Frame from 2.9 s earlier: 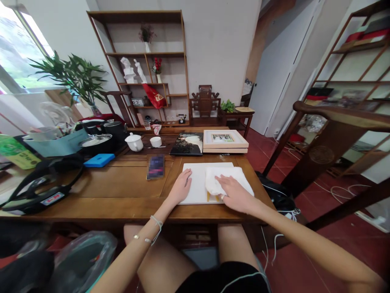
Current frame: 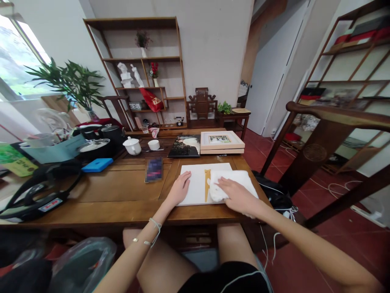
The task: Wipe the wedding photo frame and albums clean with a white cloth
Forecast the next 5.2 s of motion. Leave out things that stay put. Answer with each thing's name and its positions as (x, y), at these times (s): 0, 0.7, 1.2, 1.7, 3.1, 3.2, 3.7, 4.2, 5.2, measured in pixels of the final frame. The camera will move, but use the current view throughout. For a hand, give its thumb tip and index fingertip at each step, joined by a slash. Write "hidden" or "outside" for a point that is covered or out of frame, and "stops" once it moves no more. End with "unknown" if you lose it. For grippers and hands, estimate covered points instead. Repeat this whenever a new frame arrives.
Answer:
white cloth: (232, 186) (243, 195) (219, 167) (220, 191) (219, 170) (213, 169) (198, 167) (204, 184) (208, 192)
left hand: (189, 180)/(193, 175) (189, 180)/(193, 175) (189, 180)/(193, 174) (189, 180)/(193, 175) (189, 180)/(193, 174) (189, 180)/(193, 174) (189, 180)/(194, 175) (184, 174)/(191, 173) (187, 176)/(190, 170)
right hand: (228, 198)/(214, 181) (238, 209)/(222, 198) (209, 172)/(206, 164) (214, 201)/(204, 186) (207, 167)/(208, 165) (200, 167)/(200, 166) (193, 171)/(194, 169) (191, 202)/(186, 190) (202, 209)/(193, 198)

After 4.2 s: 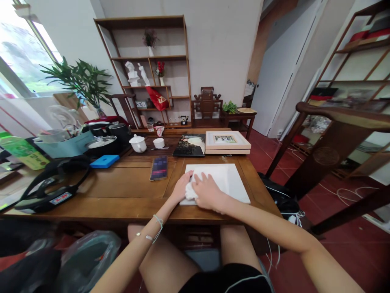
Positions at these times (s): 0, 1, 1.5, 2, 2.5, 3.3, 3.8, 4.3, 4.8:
white cloth: (208, 184) (213, 193) (210, 170) (220, 179) (231, 190) (238, 192) (209, 171) (220, 187) (219, 180)
left hand: (189, 174)/(195, 172) (192, 175)/(195, 169) (192, 176)/(194, 168) (195, 180)/(197, 175) (195, 180)/(198, 175) (195, 181)/(197, 173) (190, 175)/(192, 168) (194, 176)/(198, 173) (193, 179)/(197, 173)
right hand: (196, 201)/(191, 189) (207, 209)/(197, 198) (201, 186)/(196, 175) unknown

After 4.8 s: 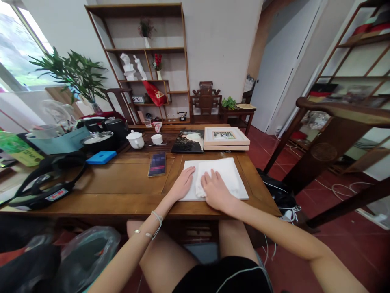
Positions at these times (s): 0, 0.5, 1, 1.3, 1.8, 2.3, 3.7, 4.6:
white cloth: (218, 177) (220, 171) (232, 197) (226, 167) (212, 195) (230, 166) (212, 184) (237, 186)
left hand: (191, 175)/(196, 169) (191, 177)/(197, 170) (192, 177)/(197, 171) (191, 178)/(197, 171) (190, 176)/(196, 170) (190, 176)/(196, 170) (187, 172)/(189, 167) (188, 171)/(183, 163)
right hand: (207, 196)/(201, 181) (218, 179)/(208, 167) (234, 212)/(214, 194) (218, 172)/(211, 166) (205, 213)/(194, 197) (224, 173)/(217, 168) (221, 200)/(203, 189) (232, 214)/(223, 191)

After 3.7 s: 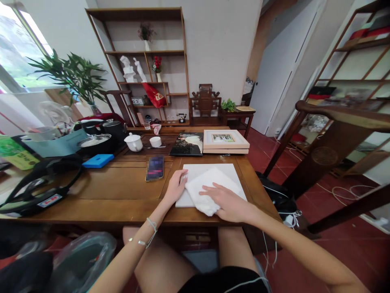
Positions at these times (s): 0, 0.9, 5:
white cloth: (211, 189) (238, 194) (239, 185)
white album with yellow figure: (210, 182) (207, 186) (177, 148)
left hand: (186, 177)/(188, 171) (186, 175)/(181, 167) unknown
right hand: (220, 206)/(202, 194) (231, 221)/(223, 196) (191, 137)/(191, 139)

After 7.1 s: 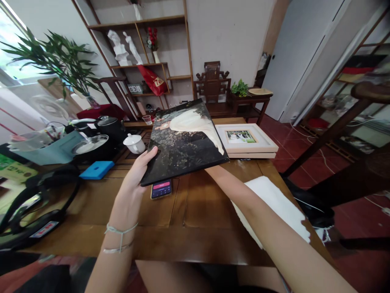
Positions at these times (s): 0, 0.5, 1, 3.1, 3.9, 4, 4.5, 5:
white cloth: (272, 208) (272, 208) (272, 208) hidden (278, 197) (277, 198) (277, 199) (311, 180)
black wedding photo album: (184, 142) (174, 169) (177, 224) (224, 214) (231, 204) (233, 206) (235, 209) (236, 209)
left hand: (161, 149)/(162, 144) (148, 178)/(152, 169) (142, 219)/(151, 200) (198, 208)/(195, 197) (207, 205)/(195, 190) (206, 205)/(196, 189) (209, 221)/(207, 202) (213, 226)/(207, 202)

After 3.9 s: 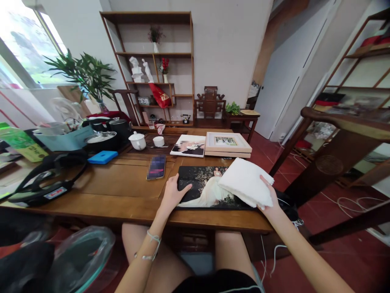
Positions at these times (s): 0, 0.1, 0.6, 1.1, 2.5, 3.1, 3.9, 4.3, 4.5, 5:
white cloth: (246, 181) (245, 182) (244, 182) (261, 161) (235, 180) (225, 193) (229, 181) (234, 195) (235, 202) (233, 174)
left hand: (190, 185)/(183, 175) (190, 184)/(183, 174) (190, 195)/(191, 182) (193, 197)/(191, 181) (189, 192)/(190, 181) (185, 184)/(190, 178) (188, 188)/(191, 179) stops
right hand: (257, 178)/(248, 175) (257, 178)/(248, 175) (256, 178)/(249, 175) (258, 172)/(255, 158) (234, 194)/(223, 177) (234, 212)/(213, 193) (229, 193)/(220, 177) (229, 214)/(216, 193) (238, 220)/(218, 198) (230, 188)/(221, 174)

